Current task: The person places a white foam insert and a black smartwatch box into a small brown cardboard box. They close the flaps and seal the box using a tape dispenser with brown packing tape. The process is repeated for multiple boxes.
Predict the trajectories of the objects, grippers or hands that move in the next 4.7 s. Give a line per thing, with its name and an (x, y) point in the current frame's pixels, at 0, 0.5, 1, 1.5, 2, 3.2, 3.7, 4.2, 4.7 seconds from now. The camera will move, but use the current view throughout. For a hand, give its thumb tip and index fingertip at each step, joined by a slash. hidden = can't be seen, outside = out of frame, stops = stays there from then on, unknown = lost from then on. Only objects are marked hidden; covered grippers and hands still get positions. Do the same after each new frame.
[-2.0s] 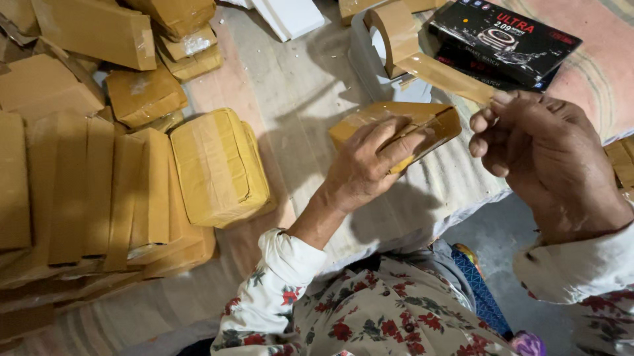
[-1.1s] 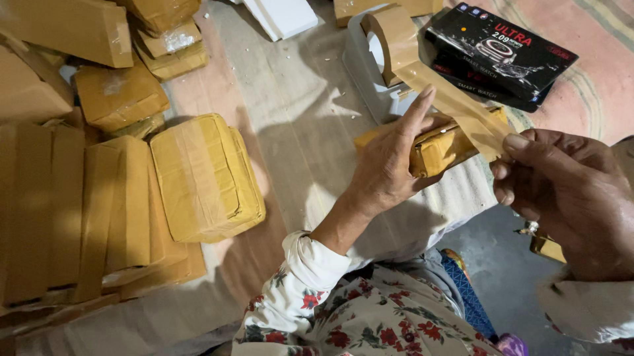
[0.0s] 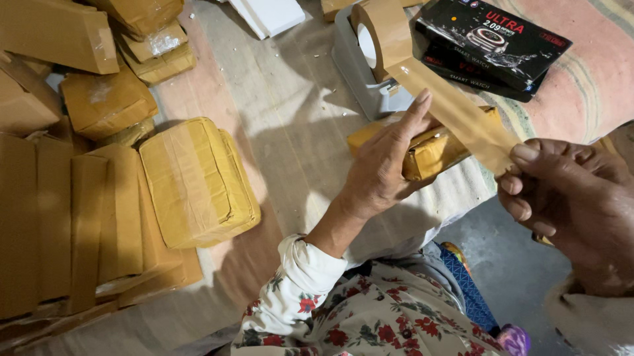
small brown cardboard box: (431, 146) (422, 155) (428, 153) (431, 153) (436, 157) (445, 158) (454, 167) (455, 166) (450, 161)
roll of brown packing tape: (381, 38) (380, 42) (383, 39) (384, 39) (389, 39) (394, 34) stops
left hand: (449, 169)/(419, 98) (445, 176)/(421, 103) (450, 177)/(419, 106) (447, 182)/(419, 109) (446, 186)/(420, 123) (412, 194)/(436, 137) (431, 172)/(452, 153) (430, 184)/(442, 167) (421, 175)/(436, 161)
right hand: (529, 150)/(521, 175) (537, 148)/(526, 179) (534, 166)/(521, 194) (534, 173)/(521, 199) (533, 186)/(532, 216) (512, 222)/(505, 230) (542, 216)/(548, 237) (520, 237)/(518, 251) (506, 241)/(504, 252)

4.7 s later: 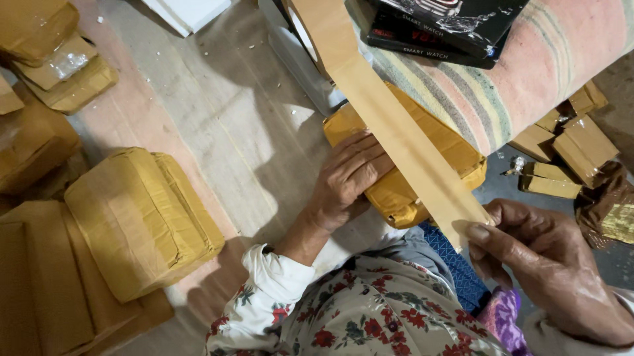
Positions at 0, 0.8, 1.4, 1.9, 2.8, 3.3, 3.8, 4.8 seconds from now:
small brown cardboard box: (408, 156) (404, 154) (403, 144) (407, 138) (416, 148) (414, 153) (405, 173) (415, 171)
roll of brown packing tape: (319, 30) (319, 35) (311, 17) (311, 17) (311, 17) (325, 13) (309, 3) (319, 11)
left hand: (381, 177)/(394, 158) (387, 178)/(391, 149) (384, 159)/(383, 130) (385, 154)/(375, 118) (388, 194)/(388, 138) outside (343, 42)/(337, 32) (346, 28)/outside
right hand: (477, 233)/(477, 242) (482, 233)/(475, 236) (433, 182)/(432, 183) (418, 177)/(501, 101) (428, 101)/(399, 93) (436, 121)/(411, 94) (431, 168)/(411, 112) (443, 164)/(422, 113)

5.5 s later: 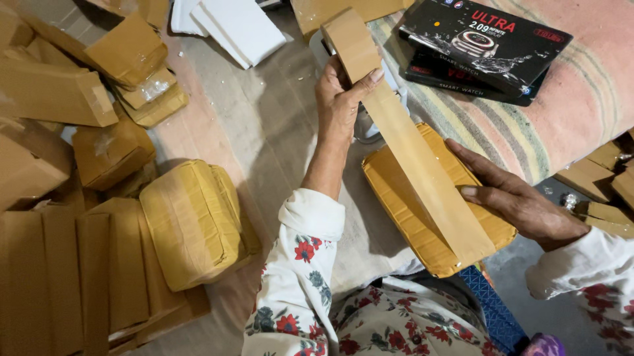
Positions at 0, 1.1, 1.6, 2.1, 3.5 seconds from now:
small brown cardboard box: (438, 200) (431, 193) (432, 193) (424, 191) (395, 186)
roll of brown packing tape: (352, 47) (347, 56) (348, 65) stops
left hand: (379, 71)/(366, 54) (375, 76)/(346, 54) (350, 125)/(343, 137) (368, 135)/(380, 156) (367, 143)/(374, 135)
right hand: (467, 191)/(452, 146) (462, 188)/(448, 144) (462, 187)/(450, 142) (467, 190)/(457, 146) (357, 208)/(375, 129)

